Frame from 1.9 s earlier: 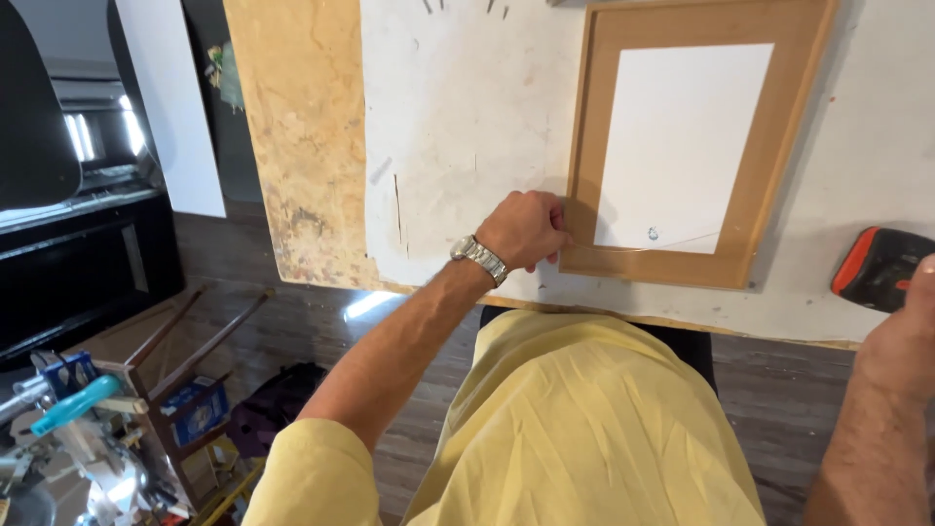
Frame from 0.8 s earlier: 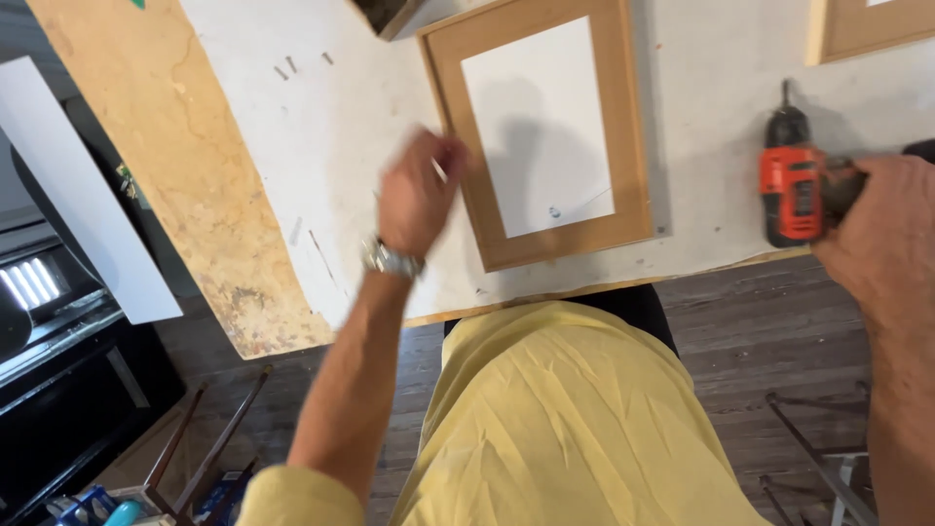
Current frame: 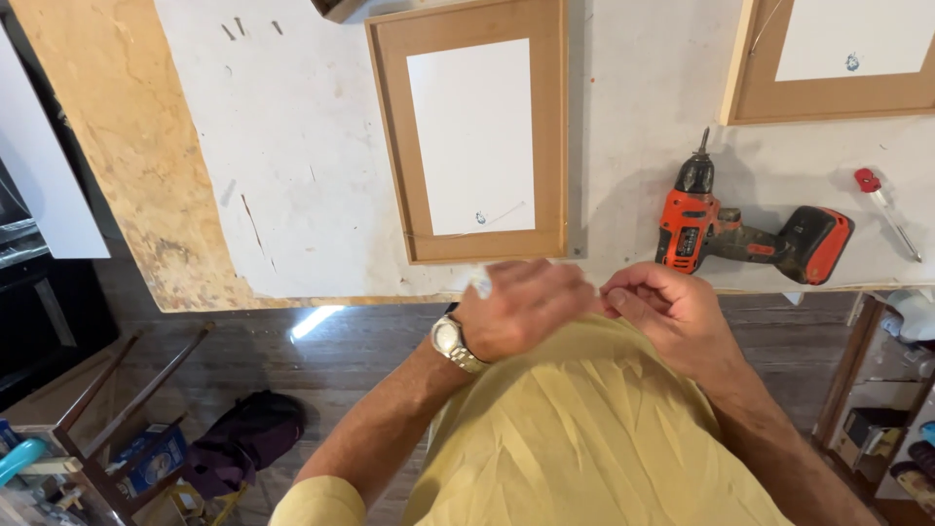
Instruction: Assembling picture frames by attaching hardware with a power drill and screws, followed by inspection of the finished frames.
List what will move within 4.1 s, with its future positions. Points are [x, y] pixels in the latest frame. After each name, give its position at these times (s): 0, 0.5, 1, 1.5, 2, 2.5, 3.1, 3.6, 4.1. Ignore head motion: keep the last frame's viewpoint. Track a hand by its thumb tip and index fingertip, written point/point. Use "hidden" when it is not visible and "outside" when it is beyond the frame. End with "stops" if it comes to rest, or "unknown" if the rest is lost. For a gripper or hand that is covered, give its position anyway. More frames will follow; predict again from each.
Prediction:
thin metal hanging wire: [475, 228] [439, 239] stops
small metal screw: [603, 297] [566, 264] [555, 259] [556, 260] [557, 258] [550, 256] [552, 251] hidden hidden
left hand: [575, 301]/[589, 288] [536, 242]/[541, 238] [542, 249]/[550, 252] stops
right hand: [614, 295]/[608, 290] [568, 275]/[577, 267] [555, 262]/[568, 262] [558, 259]/[567, 267] [560, 259]/[570, 266] [559, 254]/[557, 255] [555, 246]/[558, 246] [553, 248]/[561, 253] [559, 246]/[564, 266]

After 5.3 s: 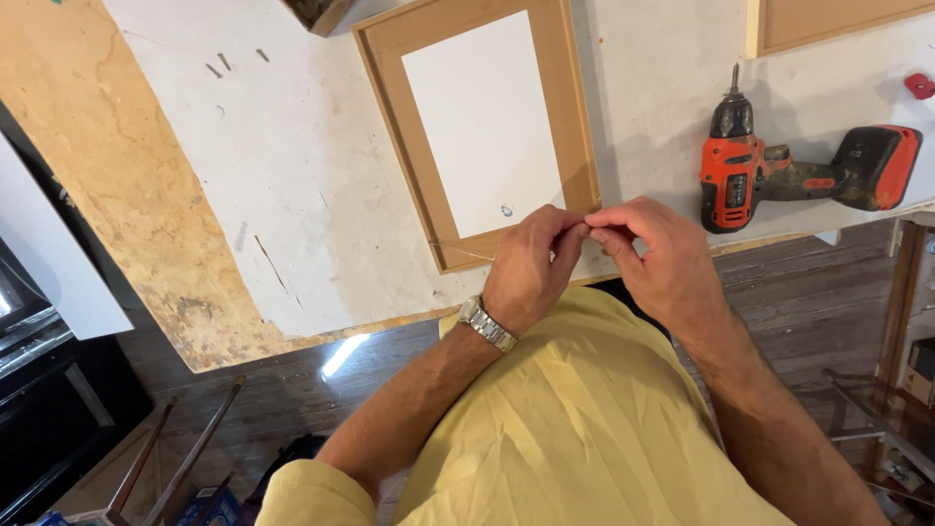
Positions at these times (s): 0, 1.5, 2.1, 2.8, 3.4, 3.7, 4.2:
orange and black cordless drill: [774, 177] [774, 177] [774, 177] [774, 177] [743, 167] [683, 292] [644, 295]
thin metal hanging wire: [470, 253] [468, 256] [475, 236] [476, 234] [467, 229] stops
small metal screw: hidden [599, 251] [598, 213] hidden hidden hidden hidden
left hand: [581, 229]/[579, 228] [585, 257]/[587, 253] [589, 208]/[591, 212] [586, 202]/[583, 205] [576, 196]/[575, 206] stops
right hand: [590, 224]/[591, 220] [605, 246]/[601, 261] [601, 215]/[598, 222] [601, 203]/[603, 217] [759, 207]/[749, 139] [674, 296]/[685, 274] [635, 327]/[647, 292]

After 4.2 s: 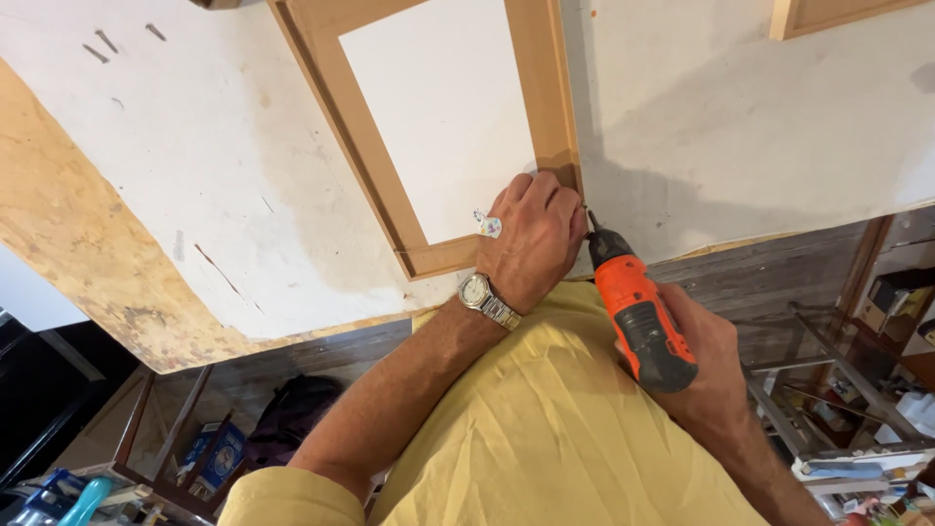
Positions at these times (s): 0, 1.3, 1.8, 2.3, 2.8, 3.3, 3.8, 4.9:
orange and black cordless drill: [637, 313] [617, 303] stops
wooden picture frame with pink fruit print: [438, 117] [440, 113] [439, 107] [438, 103] [436, 100] [435, 95] [435, 97] [433, 85]
thin metal hanging wire: [444, 245] [442, 241] [442, 234] [439, 229] [433, 225] [429, 222] [428, 222] hidden
left hand: [574, 202]/[566, 216] [569, 206]/[566, 211] [565, 202]/[565, 208] [559, 199]/[560, 214] [561, 194]/[557, 210] [558, 190]/[554, 207] [553, 188]/[552, 208] [560, 201]/[621, 162]
right hand: [625, 344]/[641, 306] [620, 335]/[629, 315] [608, 332]/[628, 318] [607, 331]/[628, 322] [603, 331]/[614, 309] [597, 328]/[616, 311] [599, 327]/[619, 316] [604, 318]/[618, 309]

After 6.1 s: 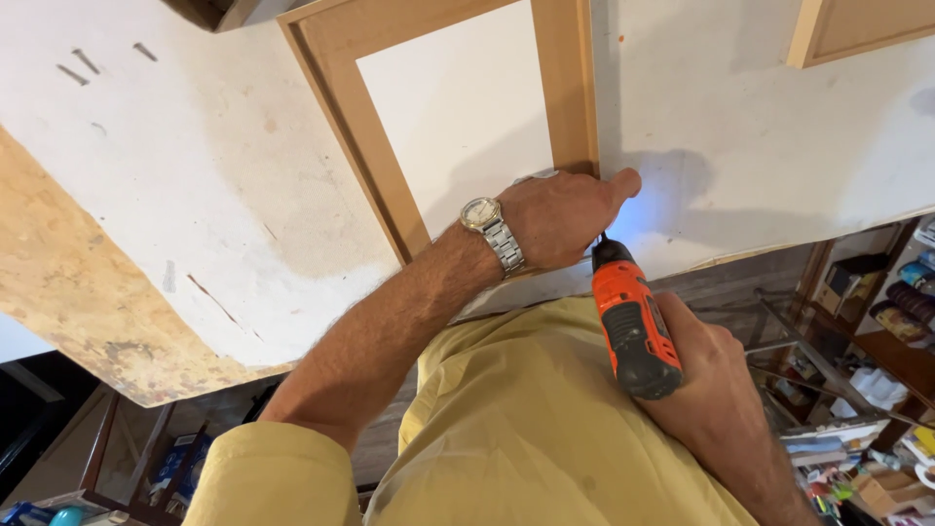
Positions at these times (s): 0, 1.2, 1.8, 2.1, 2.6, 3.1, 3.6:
orange and black cordless drill: [634, 321] [726, 198] [760, 204] stops
wooden picture frame with pink fruit print: [459, 124] [504, 175] [504, 184] [492, 187] [489, 201] [497, 189] [493, 197]
left hand: [579, 236]/[625, 195] [610, 287]/[603, 263] [475, 323]/[450, 299] [468, 327]/[444, 292] [457, 324]/[438, 306] [461, 319]/[435, 291] [450, 318]/[425, 328]
right hand: [635, 350]/[646, 343] [764, 285]/[757, 228] [628, 279]/[620, 256] [536, 320]/[516, 293] [600, 312]/[596, 285] [601, 283]/[602, 264] [595, 285]/[600, 271]

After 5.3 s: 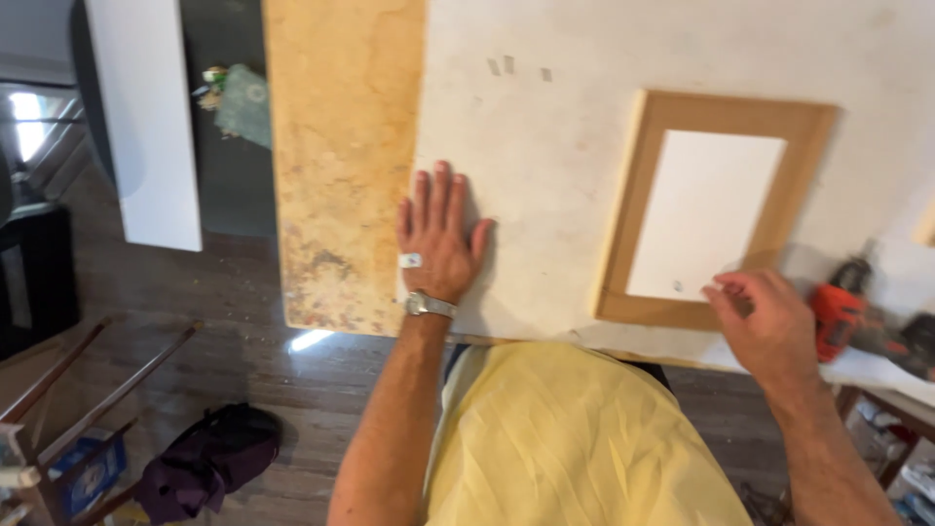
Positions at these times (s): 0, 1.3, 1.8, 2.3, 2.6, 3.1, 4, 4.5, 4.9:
orange and black cordless drill: [865, 314] [865, 314] [865, 314] [865, 314] [865, 314] [865, 314] [865, 314] [865, 314] [833, 320]
wooden picture frame with pink fruit print: [707, 213] hidden hidden [715, 197] [490, 248] [378, 222] [379, 216] [370, 214] [370, 214]
left hand: [490, 220]/[457, 175] [583, 328]/[548, 285] [605, 294]/[580, 250] [525, 315]/[526, 249] [395, 296]/[407, 281] [296, 259]/[309, 253] [315, 248]/[298, 233] [535, 346]/[545, 326] [590, 334]/[574, 308]

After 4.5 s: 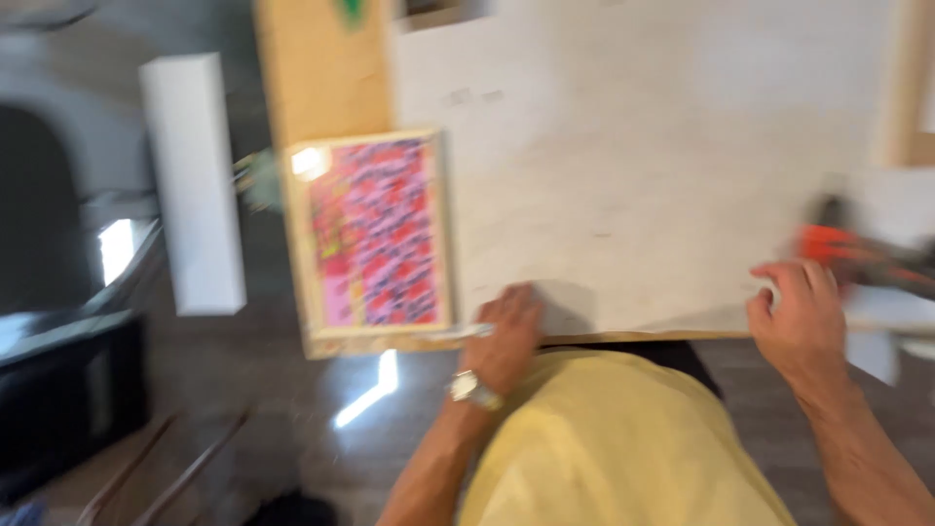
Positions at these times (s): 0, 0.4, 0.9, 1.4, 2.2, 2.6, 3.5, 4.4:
orange and black cordless drill: [859, 256] [833, 264] outside outside stops
wooden picture frame with brown and white backing: [912, 88] [912, 88] [912, 88] [912, 88] outside outside outside outside
left hand: [533, 331]/[540, 311] [575, 302]/[557, 284] [630, 273]/[588, 253] [900, 152]/[876, 129] [893, 103]/[864, 82] [819, 214]/[792, 171] [864, 336]/[818, 263] outside
right hand: [772, 295]/[760, 271] [869, 280]/[872, 254] outside outside outside outside outside outside

